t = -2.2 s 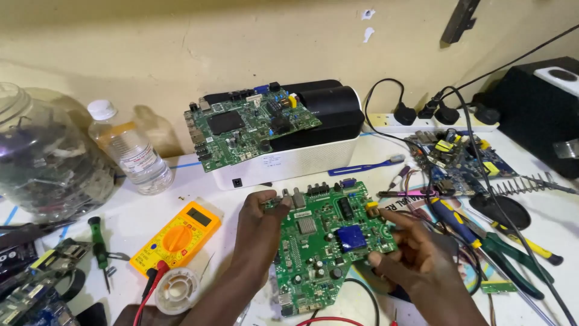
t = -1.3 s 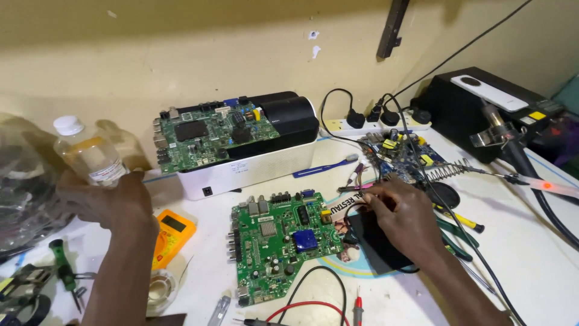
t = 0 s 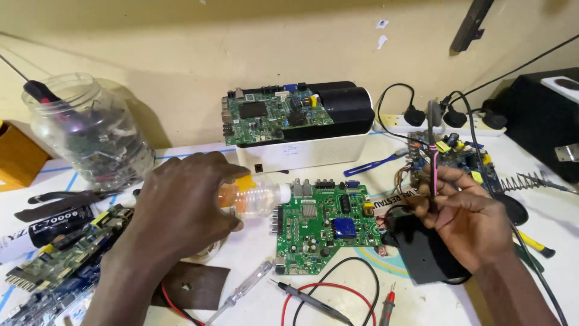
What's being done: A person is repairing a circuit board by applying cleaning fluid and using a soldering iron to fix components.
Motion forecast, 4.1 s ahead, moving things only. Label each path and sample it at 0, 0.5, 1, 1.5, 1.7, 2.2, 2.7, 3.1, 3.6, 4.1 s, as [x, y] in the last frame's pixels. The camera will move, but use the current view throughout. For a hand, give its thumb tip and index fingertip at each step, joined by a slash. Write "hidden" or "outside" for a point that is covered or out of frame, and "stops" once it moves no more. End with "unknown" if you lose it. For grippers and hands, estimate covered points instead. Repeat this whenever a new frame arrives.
clear plastic bottle with white cap: [231, 201] [240, 209] [238, 203] [185, 167] [179, 154] [172, 155] stops
pink and black toothbrush: [433, 163] [424, 173] [424, 172] [404, 175] [375, 201] [349, 223] [331, 248] [340, 264] [339, 221] [355, 218]
left hand: [230, 222]/[247, 170] [220, 216]/[249, 192] [220, 208]/[243, 205] [187, 192]/[192, 148] [201, 164]/[139, 112] [309, 212]/[301, 168] [316, 221]/[305, 181] [313, 224]/[303, 179] [294, 214]/[304, 180] [303, 214]/[303, 185]
right hand: [442, 202]/[436, 179] [433, 206]/[434, 188] [431, 208]/[431, 190] [413, 191]/[405, 188] [387, 209]/[378, 208] [358, 235]/[347, 222] [336, 268]/[333, 256] [351, 289]/[345, 276] [347, 226]/[340, 219] [374, 225]/[363, 219]

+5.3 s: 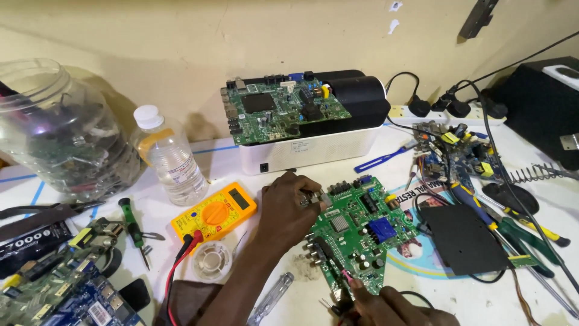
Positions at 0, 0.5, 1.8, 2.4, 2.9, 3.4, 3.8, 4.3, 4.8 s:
clear plastic bottle with white cap: [171, 158] [171, 158] [171, 158] [188, 88] [292, 233] [300, 244] [297, 245] [219, 175] [177, 141]
pink and black toothbrush: [348, 279] [352, 261] [441, 252] [433, 261] [437, 260] [440, 258] [442, 258] [432, 255] [428, 243]
left hand: [325, 207]/[320, 193] [327, 203]/[319, 192] [243, 153]/[196, 140] [239, 96]/[176, 56] [276, 239]/[318, 211] [286, 256]/[325, 226] [290, 263]/[320, 232] [218, 216]/[234, 158] [208, 143]/[154, 124]
right hand: [349, 309]/[351, 283] [361, 285]/[355, 268] [456, 277]/[447, 261] [449, 282]/[432, 261] [453, 283]/[437, 263] [458, 283]/[442, 262] [459, 282]/[444, 264] [463, 277]/[447, 262] [432, 234]/[428, 237]

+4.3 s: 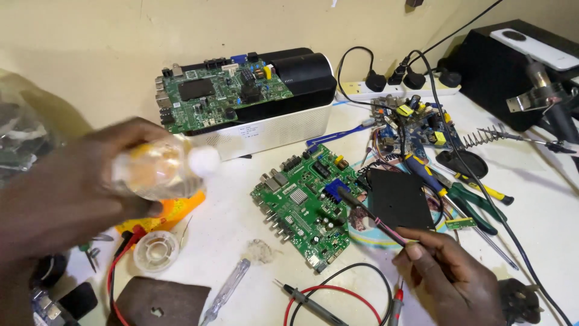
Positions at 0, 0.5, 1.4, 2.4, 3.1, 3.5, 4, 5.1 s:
green circuit board with blue transformer and silver heatsink: [308, 204] [308, 204] [312, 197] [315, 197] stops
clear plastic bottle with white cap: [158, 169] [111, 137] [118, 144] stops
pink and black toothbrush: [385, 227] [378, 217] [361, 219] [360, 220] [370, 235] [374, 250] [373, 238] [372, 258]
left hand: [156, 212]/[171, 150] [146, 137]/[79, 122] [311, 262]/[297, 194] [315, 198]/[299, 154] [317, 193]/[299, 154] stops
right hand: [412, 246]/[399, 233] [385, 207]/[382, 211] [365, 216]/[375, 215] [363, 214]/[372, 215] [387, 242]/[387, 243] [391, 258]/[393, 263] [386, 247]/[389, 244] [379, 268]/[372, 293]

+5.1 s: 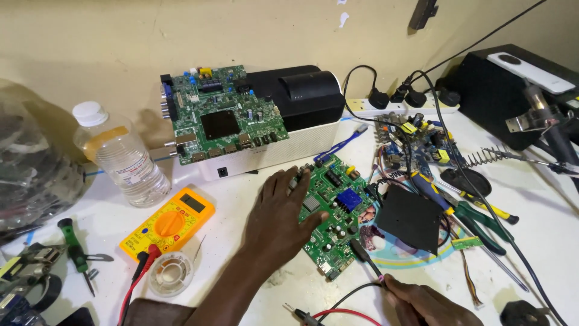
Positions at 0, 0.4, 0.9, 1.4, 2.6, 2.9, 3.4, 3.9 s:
green circuit board with blue transformer and silver heatsink: [324, 212] [324, 211] [336, 200] [324, 170] [353, 174] [343, 179] [339, 180] [373, 158]
pink and black toothbrush: [382, 278] [411, 275] [402, 266] [393, 254] stops
left hand: [328, 211]/[307, 172] [327, 211]/[305, 165] [332, 203]/[321, 151] [321, 171]/[302, 102] [295, 102]/[248, 126] [300, 106]/[242, 132] [300, 128]/[264, 130] [336, 152]/[318, 144]
right hand: [387, 288]/[380, 314] [421, 286]/[407, 279] [383, 224]/[383, 206] [387, 215]/[366, 189] [393, 238]/[400, 202] [395, 236]/[393, 205] [393, 247]/[387, 215] [369, 222]/[385, 171]

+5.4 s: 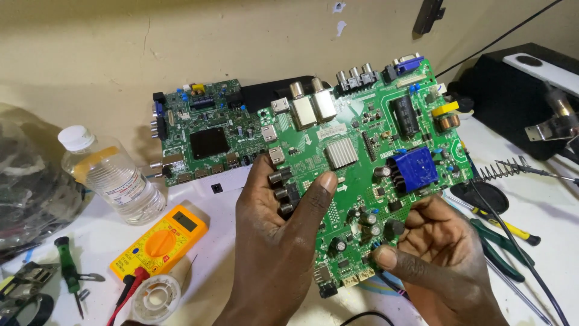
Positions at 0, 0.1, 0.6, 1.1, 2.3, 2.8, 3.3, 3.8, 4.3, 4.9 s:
green circuit board with blue transformer and silver heatsink: [366, 172] [367, 170] [370, 166] [376, 159] [358, 172] [359, 167] [363, 167] [387, 160] [376, 166] [384, 164]
left hand: [330, 175]/[317, 144] [330, 173]/[316, 141] [355, 197]/[274, 149] [348, 207]/[294, 152] [336, 218]/[295, 192] [336, 208]/[300, 159] [332, 218]/[271, 161] [347, 210]/[348, 205] [338, 220]/[347, 213] [341, 215]/[352, 211]
right hand: [380, 254]/[394, 198] [379, 256]/[397, 202] [372, 241]/[407, 211] [375, 232]/[416, 216] [348, 244]/[373, 219] [347, 240]/[379, 221] [358, 241]/[394, 222] [365, 231]/[407, 222] [359, 231]/[391, 224] [366, 232]/[406, 223]

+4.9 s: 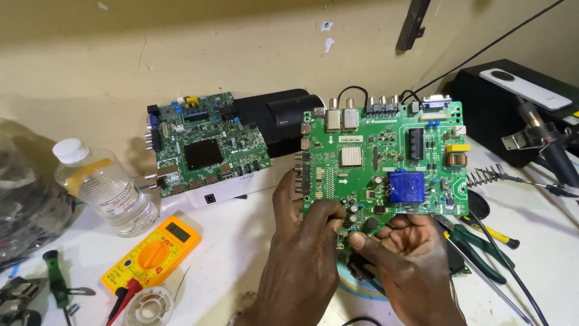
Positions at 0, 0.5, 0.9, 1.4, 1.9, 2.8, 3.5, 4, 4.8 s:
green circuit board with blue transformer and silver heatsink: [373, 172] [371, 170] [376, 168] [370, 175] [369, 172] [361, 176] [364, 175] [384, 163] [371, 175]
left hand: [334, 221]/[344, 217] [335, 225]/[345, 214] [341, 218]/[352, 213] [333, 224]/[343, 224] [337, 220]/[331, 204] [322, 221]/[331, 211] [329, 229]/[319, 205] [336, 217]/[343, 207] [326, 234]/[341, 225]
right hand: [357, 238]/[395, 228] [367, 239]/[402, 223] [366, 237]/[405, 224] [363, 241]/[397, 227] [363, 242]/[397, 227] [358, 246]/[391, 229] [350, 248]/[367, 223] [366, 235]/[398, 222] [352, 240]/[400, 249]

